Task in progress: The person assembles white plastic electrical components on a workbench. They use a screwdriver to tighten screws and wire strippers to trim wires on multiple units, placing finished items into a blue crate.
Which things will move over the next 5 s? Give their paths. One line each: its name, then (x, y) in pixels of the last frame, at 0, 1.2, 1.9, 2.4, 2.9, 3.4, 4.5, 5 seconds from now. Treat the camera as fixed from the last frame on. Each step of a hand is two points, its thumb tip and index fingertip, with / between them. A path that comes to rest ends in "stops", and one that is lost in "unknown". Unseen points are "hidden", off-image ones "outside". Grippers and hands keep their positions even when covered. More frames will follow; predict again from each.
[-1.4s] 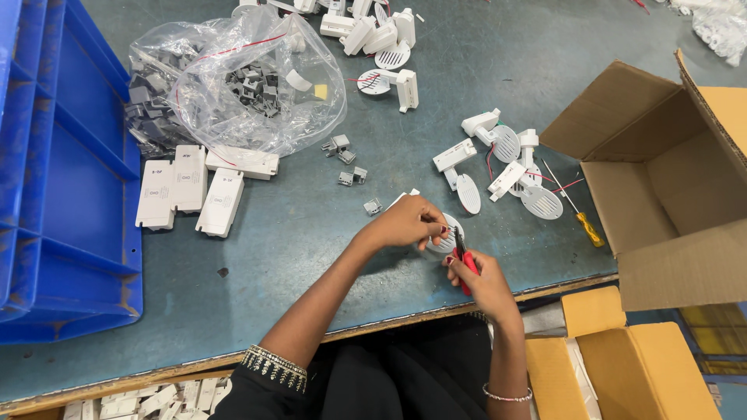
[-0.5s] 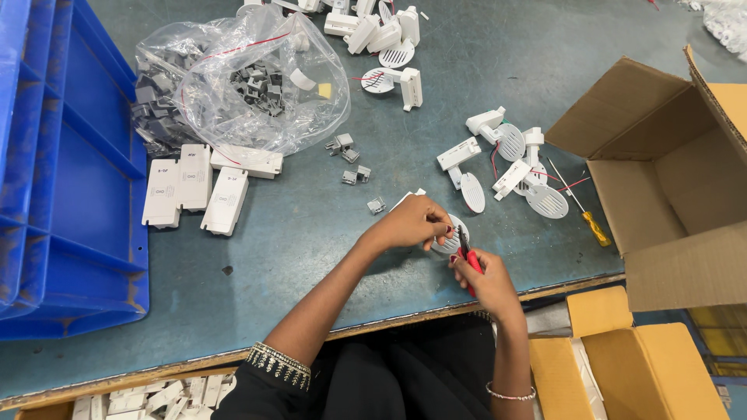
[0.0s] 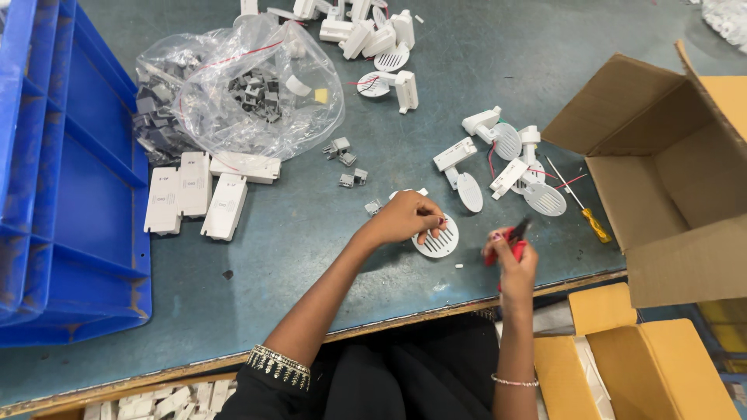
red-handled wire cutters: (510, 245) (519, 245) (522, 248) (520, 244) (454, 243) (461, 241) (473, 243) (467, 236)
white plastic unit with slotted disc: (428, 228) (532, 141) (511, 155) stops
white plastic unit with slotted disc: (460, 175) (460, 175) (424, 188) (392, 235) (385, 239) (387, 243) (390, 249) (391, 250)
left hand: (438, 222)/(441, 228) (504, 135)/(509, 127) (432, 179)/(437, 171) (417, 218)/(415, 212) (408, 226)/(410, 223) (413, 236)/(414, 234) (423, 233)/(427, 241) (424, 235)/(427, 242)
right hand: (494, 236)/(491, 239) (506, 240)/(507, 233) (507, 242)/(509, 235) (503, 237)/(503, 230) (438, 247)/(443, 237) (439, 247)/(443, 241) (446, 243)/(454, 235) (440, 238)/(446, 233)

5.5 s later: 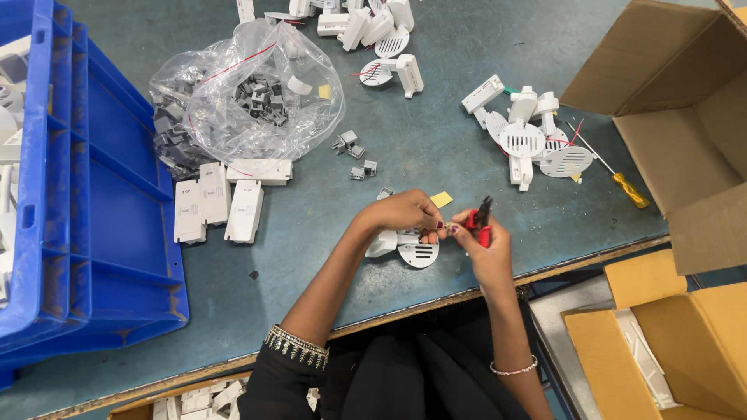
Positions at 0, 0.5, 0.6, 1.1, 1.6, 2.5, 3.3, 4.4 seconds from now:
red-handled wire cutters: (481, 224) (484, 224) (484, 224) (485, 222) (482, 223) (464, 236) stops
right hand: (455, 227)/(457, 219) (457, 228)/(459, 216) (456, 228)/(459, 217) (457, 227)/(459, 217) (455, 227)/(457, 217) (456, 247)/(450, 233) (456, 247)/(450, 237) (449, 245)/(457, 255)

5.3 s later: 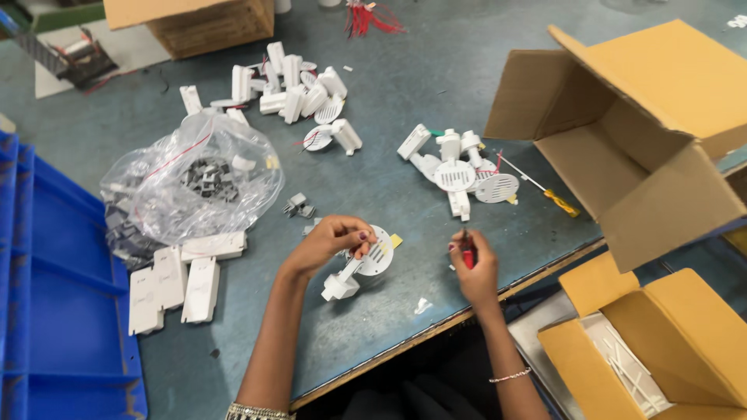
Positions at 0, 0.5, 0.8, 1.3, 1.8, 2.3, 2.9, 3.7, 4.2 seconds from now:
red-handled wire cutters: (467, 251) (479, 248) (484, 247) (487, 251) (489, 254) (487, 252) (477, 257) (485, 295) (438, 304)
white plastic unit with slotted disc: (360, 264) (423, 195) (420, 201) stops
white plastic unit with slotted disc and red wire: (333, 136) (333, 136) (333, 136) (333, 136) (330, 147) (327, 171) (360, 305) (341, 318) (363, 323)
left hand: (366, 235)/(372, 241) (418, 150)/(427, 154) (430, 143)/(435, 137) (308, 160)/(304, 161) (310, 130)/(311, 130) (317, 119)/(314, 123) (370, 253)/(370, 252) (385, 311)/(391, 307) (396, 309)/(397, 304)
right hand: (454, 245)/(458, 240) (463, 244)/(464, 239) (467, 245)/(467, 239) (469, 248)/(470, 242) (471, 250)/(473, 244) (465, 247)/(469, 236) (455, 256)/(460, 244) (460, 302)/(454, 305) (417, 312)/(412, 310)

